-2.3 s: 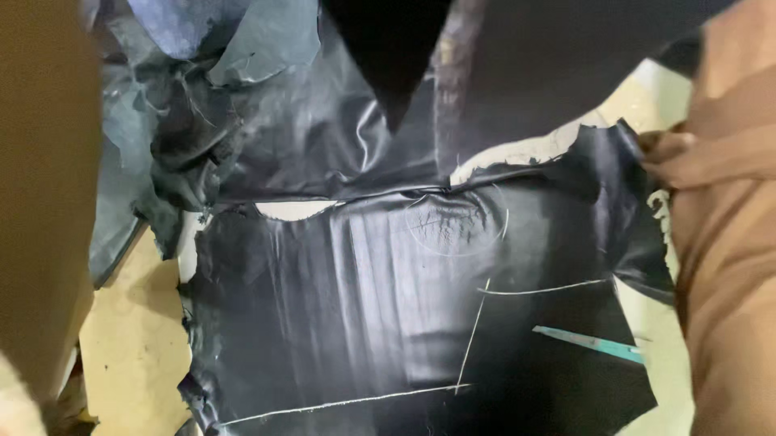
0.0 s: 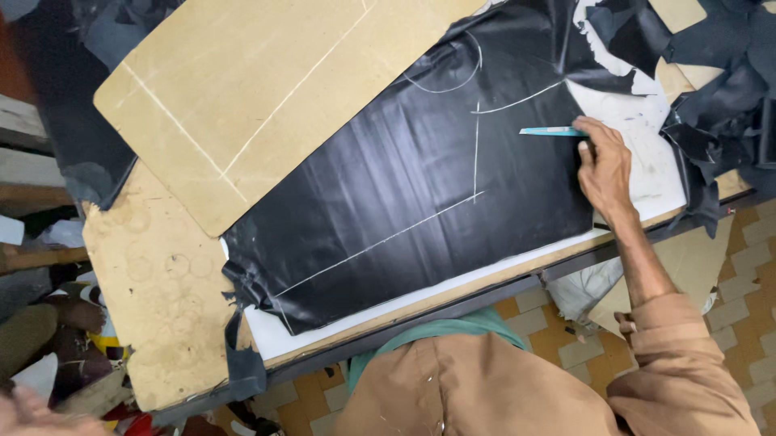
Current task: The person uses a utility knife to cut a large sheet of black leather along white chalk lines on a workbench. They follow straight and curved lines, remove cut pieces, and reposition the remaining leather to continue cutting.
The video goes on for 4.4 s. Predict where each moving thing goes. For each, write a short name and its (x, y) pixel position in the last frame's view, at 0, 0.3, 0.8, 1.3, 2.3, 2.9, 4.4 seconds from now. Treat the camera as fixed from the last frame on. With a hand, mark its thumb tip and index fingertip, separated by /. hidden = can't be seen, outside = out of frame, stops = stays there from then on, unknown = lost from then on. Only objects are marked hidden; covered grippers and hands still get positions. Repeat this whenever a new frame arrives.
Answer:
teal utility knife: (555, 131) (553, 128) (613, 62) (539, 92) (525, 100) (563, 85) outside
right hand: (581, 143)/(575, 125) (568, 129)/(571, 113) (627, 64)/(623, 41) (542, 83)/(523, 75) (521, 97)/(506, 84) (558, 81)/(543, 71) outside

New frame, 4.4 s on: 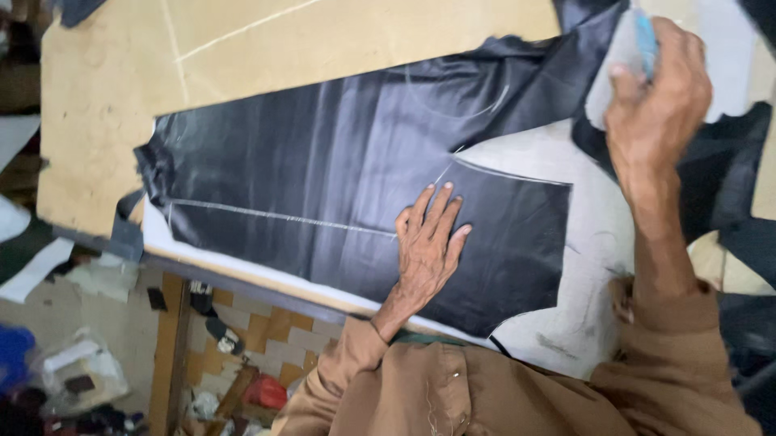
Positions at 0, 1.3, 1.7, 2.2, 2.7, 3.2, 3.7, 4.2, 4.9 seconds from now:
teal utility knife: (645, 48) hidden (534, 299) (510, 294) (392, 188) (395, 185) (383, 200) (361, 233) (341, 257)
black leather sheet with chalk circle: (352, 170) (325, 174) (320, 163) stops
left hand: (466, 228)/(458, 201) (102, 195)/(102, 181) (104, 205)/(81, 183) (352, 194)/(372, 173) (397, 162)/(434, 166) (391, 172)/(430, 165) (388, 181)/(427, 167) (390, 181)/(428, 168) (395, 182)/(429, 170)
right hand: (610, 71)/(637, 49) (480, 274)/(497, 270) (512, 282)/(521, 280) (498, 292)/(510, 281) (383, 189)/(401, 181) (388, 182)/(406, 174) (378, 194)/(394, 186) (357, 225)/(371, 220) (338, 248)/(352, 241)

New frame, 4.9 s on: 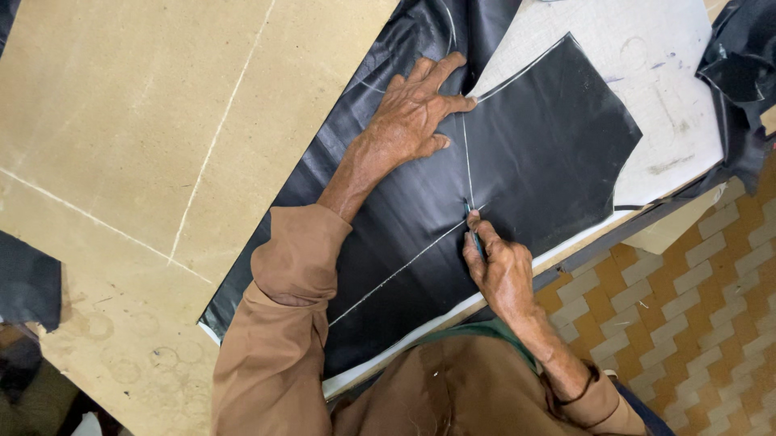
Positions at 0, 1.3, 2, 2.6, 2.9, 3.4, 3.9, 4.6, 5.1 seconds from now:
teal utility knife: (477, 240) (587, 191) (523, 210) (466, 227) (365, 327) (312, 396) (300, 399) (307, 351) (303, 347)
black leather sheet with chalk circle: (388, 200) (388, 200) (381, 197) (357, 232) (349, 245) (339, 254) (325, 259) (340, 238) (342, 232)
left hand: (448, 146)/(470, 107) (418, 201)/(426, 165) (313, 373)/(294, 386) (293, 380)/(264, 382) (264, 386)/(239, 384) (245, 373)/(215, 374) (234, 377)/(216, 378) (250, 372)/(240, 366) (284, 368)/(240, 361)
right hand: (467, 235)/(470, 220) (581, 199)/(581, 187) (614, 123)/(635, 101) (468, 233)/(464, 219) (360, 333)/(355, 316) (297, 388)/(288, 365) (288, 385)/(273, 368) (309, 357)/(297, 348) (295, 357)/(265, 367)

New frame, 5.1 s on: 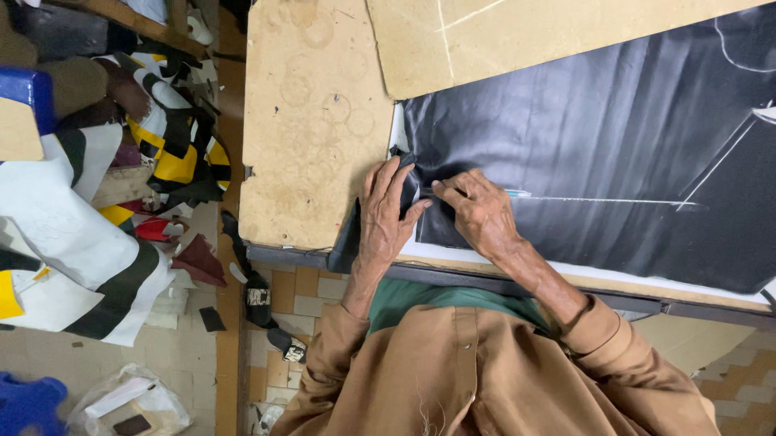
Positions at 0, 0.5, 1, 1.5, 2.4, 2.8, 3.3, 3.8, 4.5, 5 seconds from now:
teal utility knife: (485, 194) (487, 195) (529, 199) (563, 201) (643, 207) (680, 208) (726, 208) (737, 204) outside outside
black leather sheet with chalk circle: (588, 133) (592, 132) (592, 125) (591, 126) (607, 125) (608, 120) (612, 115) (610, 111) (600, 120) (600, 120)
L-shaped black leather panel with gray back: hidden hidden hidden hidden hidden hidden (741, 217) (741, 217) (707, 238) (669, 228)
left hand: (430, 203)/(408, 165) (428, 203)/(406, 163) (434, 200)/(401, 160) (438, 201)/(401, 158) (447, 205)/(406, 159) (456, 207)/(409, 157) (461, 208)/(414, 156) (457, 207)/(422, 163) (468, 229)/(443, 216) (652, 254)/(619, 229)
right hand: (458, 199)/(435, 185) (444, 204)/(431, 183) (491, 203)/(477, 185) (528, 199)/(516, 188) (620, 208)/(614, 196) (662, 214)/(654, 197) (709, 206)/(700, 201) (727, 206)/(716, 199) outside outside

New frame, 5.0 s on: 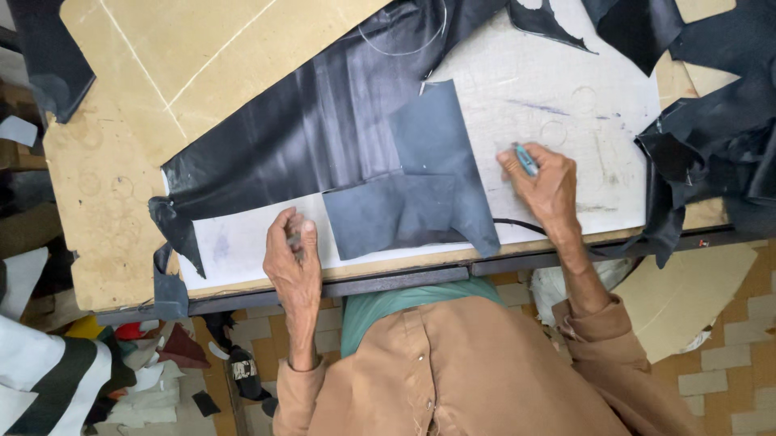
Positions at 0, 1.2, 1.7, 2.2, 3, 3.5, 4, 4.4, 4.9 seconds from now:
teal utility knife: (526, 160) hidden (674, 33) stops
black leather sheet with chalk circle: (321, 133) (321, 133) (332, 114) (325, 113) (291, 35) (406, 143) (403, 144) (389, 145) (389, 148)
L-shaped black leather panel with gray back: (424, 194) hidden outside stops
left hand: (309, 222)/(293, 210) (350, 210)/(329, 195) (318, 192)/(285, 171) (274, 182)/(249, 145) outside/(22, 211) (261, 264)/(274, 239) (257, 262)/(260, 251) (286, 283)/(271, 259) (387, 235)/(372, 181)

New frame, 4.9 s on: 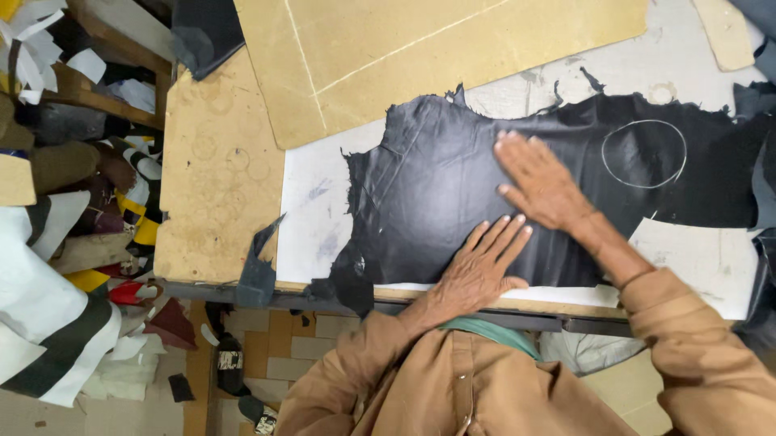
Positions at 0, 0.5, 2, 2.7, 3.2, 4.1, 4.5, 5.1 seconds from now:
black leather sheet with chalk circle: (521, 194) (523, 176) stops
L-shaped black leather panel with gray back: (761, 24) (761, 24) (761, 24) (761, 24) (761, 24) outside outside (621, 224)
left hand: (524, 283)/(522, 226) (448, 131)/(447, 90) (684, 217)/(677, 192) outside (771, 335)/(739, 336) (548, 243)/(526, 214) (588, 244)/(565, 225) (644, 251)/(619, 202)
right hand: (491, 190)/(490, 142) (513, 130)/(554, 82) outside outside outside outside outside outside/(760, 325)

